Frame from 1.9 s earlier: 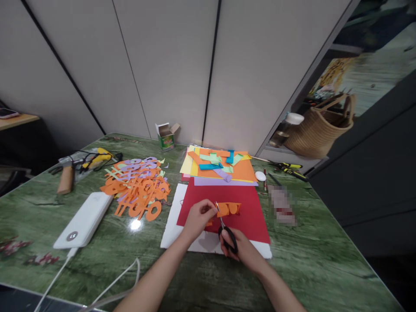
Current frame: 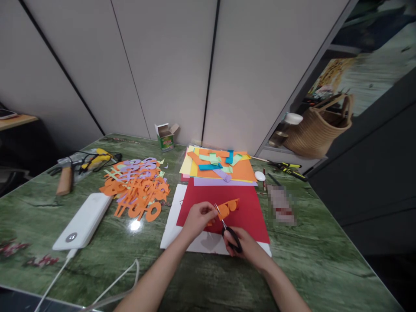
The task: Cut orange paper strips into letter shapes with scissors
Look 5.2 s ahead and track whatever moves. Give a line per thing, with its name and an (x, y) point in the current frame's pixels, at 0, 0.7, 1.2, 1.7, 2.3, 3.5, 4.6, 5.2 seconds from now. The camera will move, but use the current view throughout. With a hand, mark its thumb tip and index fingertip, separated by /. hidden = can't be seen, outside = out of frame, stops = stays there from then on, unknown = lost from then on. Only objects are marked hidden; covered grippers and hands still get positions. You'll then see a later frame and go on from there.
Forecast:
black-handled scissors: (227, 230) (228, 232) (228, 231) (227, 230) (226, 229) (245, 214) (249, 214) (247, 217)
small orange paper scrap: (210, 224) (210, 224) (210, 224) (210, 224) (210, 224) (210, 224) (210, 224) (196, 217)
left hand: (217, 212)/(216, 215) (217, 211)/(216, 213) (216, 212)/(217, 214) (215, 210)/(216, 214) (215, 209)/(215, 212) (210, 226)/(209, 220) (174, 201)/(177, 189) (190, 215)/(196, 214)
right hand: (223, 231)/(227, 245) (224, 233)/(229, 248) (226, 233)/(229, 248) (224, 231)/(228, 246) (222, 231)/(228, 244) (244, 214)/(240, 222) stops

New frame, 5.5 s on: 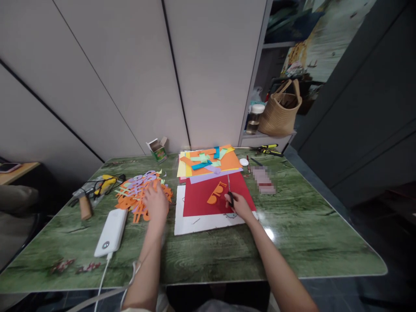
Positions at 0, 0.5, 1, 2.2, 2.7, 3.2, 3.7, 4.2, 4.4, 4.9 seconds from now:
black-handled scissors: (230, 195) (230, 194) (231, 195) (230, 191) (224, 199) (216, 209) stops
orange paper letter strip: (216, 192) (218, 191) (218, 191) (216, 201) (202, 185) (209, 192) (211, 194) stops
left hand: (166, 191)/(164, 183) (218, 193)/(214, 188) (216, 189)/(214, 190) (208, 201)/(208, 202) (196, 191)/(198, 192) (200, 195)/(200, 194) (202, 195)/(204, 194) stops
right hand: (227, 195)/(228, 201) (227, 195)/(228, 201) (227, 195)/(228, 200) (224, 191)/(229, 188) (221, 200)/(221, 207) (214, 211)/(220, 221) stops

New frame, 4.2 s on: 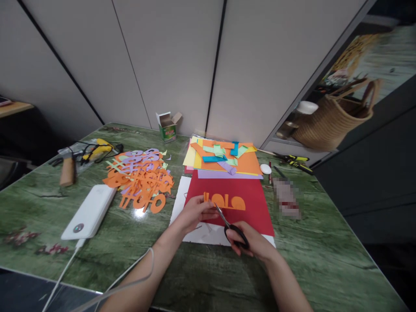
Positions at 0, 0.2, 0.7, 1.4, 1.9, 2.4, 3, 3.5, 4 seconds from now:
orange paper letter strip: (224, 202) (224, 201) (225, 200) (225, 199) (223, 197) (222, 194) (222, 195) (226, 198) (225, 198)
left hand: (216, 203)/(218, 202) (216, 202)/(217, 202) (217, 201)/(215, 202) (215, 200)/(214, 201) (215, 199)/(215, 200) (215, 198)/(216, 198) (209, 197)/(208, 193) (213, 199)/(214, 195) (213, 199)/(213, 194)
right hand: (226, 231)/(233, 245) (226, 230)/(234, 246) (224, 229)/(234, 246) (222, 228)/(231, 244) (221, 226)/(229, 242) (217, 226)/(225, 242) (217, 230)/(227, 240) (221, 228)/(229, 245) (220, 227)/(227, 245)

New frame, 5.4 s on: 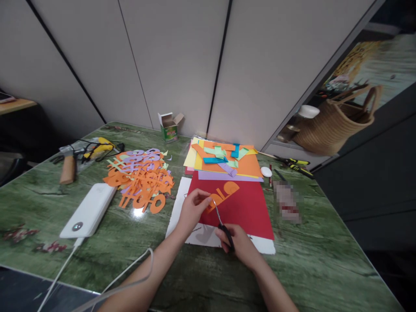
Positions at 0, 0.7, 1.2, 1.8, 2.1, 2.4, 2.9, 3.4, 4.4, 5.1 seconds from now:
orange paper letter strip: (222, 194) (222, 196) (220, 196) (218, 195) (217, 195) (217, 196) (219, 199) (217, 198) (217, 201) (217, 202)
left hand: (211, 199)/(210, 196) (214, 201)/(213, 199) (213, 199)/(211, 200) (213, 200)/(211, 199) (213, 200)/(210, 200) (213, 200)/(211, 201) (214, 202)/(213, 202) (214, 202)/(212, 202) (216, 206)/(211, 209) (216, 206)/(212, 210)

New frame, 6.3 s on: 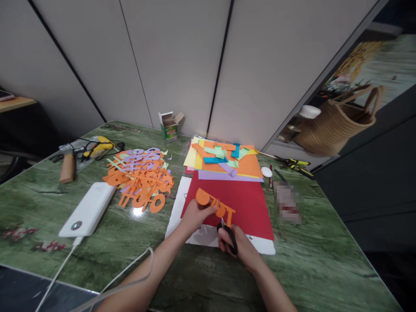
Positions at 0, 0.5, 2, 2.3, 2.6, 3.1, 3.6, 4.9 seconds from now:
left hand: (217, 207)/(217, 203) (216, 207)/(217, 202) (211, 201)/(209, 191) (212, 202)/(207, 196) (213, 203)/(208, 203) (214, 200)/(215, 200) (215, 203)/(213, 202) (216, 205)/(212, 205)

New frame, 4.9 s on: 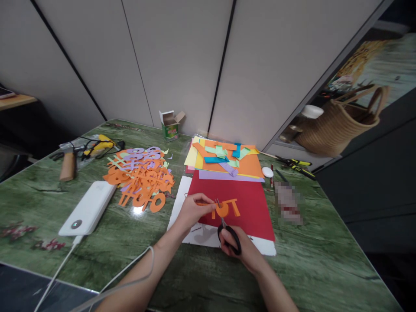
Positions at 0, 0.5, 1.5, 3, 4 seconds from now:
black-handled scissors: (226, 230) (225, 228) (226, 230) (224, 228) (252, 217)
orange paper letter strip: (219, 209) (219, 207) (221, 211) (221, 205) (232, 213)
left hand: (217, 205)/(213, 205) (211, 197)/(212, 200) (217, 207)/(215, 210) (217, 201)/(215, 205) (211, 203)/(217, 199)
right hand: (220, 230)/(224, 246) (217, 229)/(224, 241) (222, 230)/(224, 245) (219, 226)/(219, 241) (239, 213)/(247, 221)

